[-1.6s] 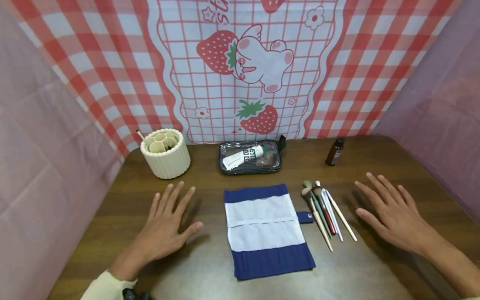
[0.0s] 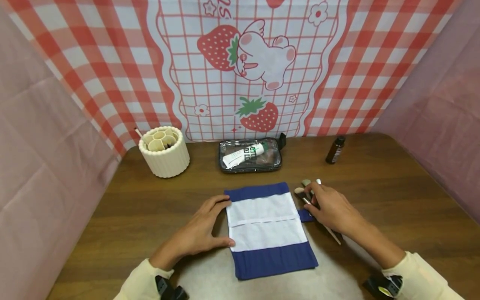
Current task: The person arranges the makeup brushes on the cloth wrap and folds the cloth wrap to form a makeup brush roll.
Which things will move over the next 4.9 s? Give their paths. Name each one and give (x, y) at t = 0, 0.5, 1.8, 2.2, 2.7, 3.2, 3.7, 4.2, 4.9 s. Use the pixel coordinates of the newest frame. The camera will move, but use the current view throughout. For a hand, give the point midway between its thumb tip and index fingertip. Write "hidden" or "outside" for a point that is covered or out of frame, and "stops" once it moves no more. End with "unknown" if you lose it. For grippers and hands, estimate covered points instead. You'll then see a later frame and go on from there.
large cream-handled makeup brush: (320, 218) (316, 205) (240, 185) (239, 205) (241, 221) (241, 226) stops
green makeup brush: (307, 184) (307, 184) (307, 184) (307, 184) (307, 184) (307, 184) (318, 202) (317, 203) (304, 191)
right hand: (304, 199) (302, 189) (238, 171) (233, 183) (235, 199) (242, 196) (300, 178) (303, 181) (296, 169)

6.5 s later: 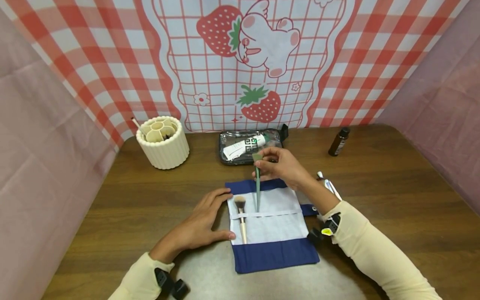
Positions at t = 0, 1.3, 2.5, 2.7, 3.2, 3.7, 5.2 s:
green makeup brush: (258, 183) (260, 215) stops
red-handled makeup brush: (333, 193) (333, 193) (330, 207) (330, 209) (303, 179) (276, 177) (271, 217)
right hand: (256, 161) (258, 189) (310, 191) (309, 192) (295, 161) (276, 159) (286, 174)

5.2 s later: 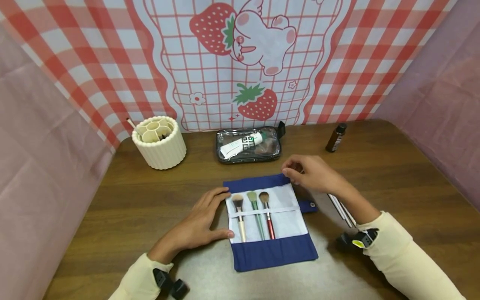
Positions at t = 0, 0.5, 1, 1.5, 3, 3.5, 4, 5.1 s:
slim white makeup brush: hidden (330, 195) (321, 193) (296, 169) (279, 215) stops
slim lavender-white makeup brush: (341, 209) (341, 209) (341, 209) (341, 209) (341, 209) (341, 209) (338, 201) (315, 177)
right hand: (283, 172) (318, 171) (311, 173) (291, 148) (275, 187) (314, 168) (326, 183) (305, 161)

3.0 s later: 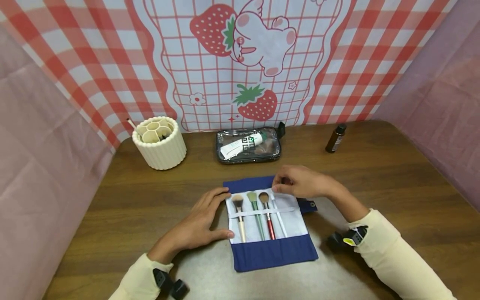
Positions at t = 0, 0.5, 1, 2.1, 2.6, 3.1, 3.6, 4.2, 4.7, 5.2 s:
slim lavender-white makeup brush: (338, 204) (338, 204) (338, 202) (315, 178) (288, 171) (281, 183) (283, 204) (286, 212) stops
right hand: (275, 188) (313, 168) (326, 183) (305, 162) (286, 154) (279, 165) (277, 184) (285, 182) (327, 174) (329, 178)

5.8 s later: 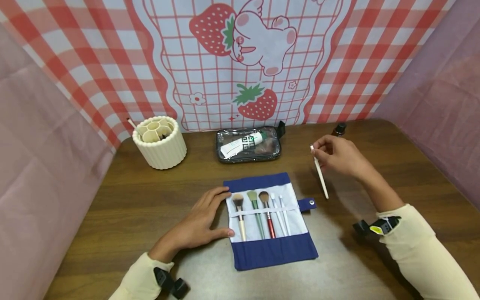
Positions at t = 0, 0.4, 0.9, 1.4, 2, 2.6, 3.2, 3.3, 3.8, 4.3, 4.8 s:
navy and white cloth brush wrap: (268, 221) (268, 221) (268, 221) (268, 221) (268, 221) (268, 221) (270, 215) (271, 211) (271, 209) (271, 204) (270, 205)
slim cream makeup brush: (319, 172) (306, 166) (291, 178) (291, 203) (293, 214) (276, 190) stops
right hand: (312, 152) (302, 145) (288, 157) (285, 180) (286, 191) (245, 245) (280, 259) (289, 255) (305, 240) (303, 219) (302, 225)

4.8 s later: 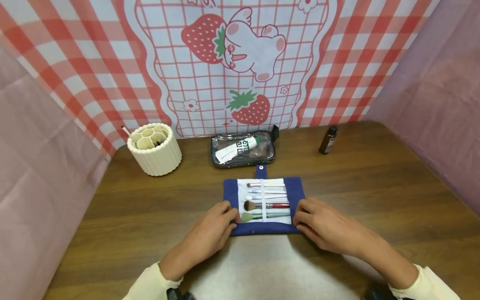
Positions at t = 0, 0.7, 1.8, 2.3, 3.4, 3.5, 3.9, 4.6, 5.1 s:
navy and white cloth brush wrap: (265, 208) (264, 205) (262, 202) (262, 202) (261, 199) stops
left hand: (237, 224) (238, 217) (238, 213) (237, 209) (237, 208) (236, 205) (237, 203) (242, 198) (241, 198)
right hand: (295, 227) (294, 216) (292, 208) (293, 203) (287, 205) (287, 204) (286, 201) (265, 193) (261, 196)

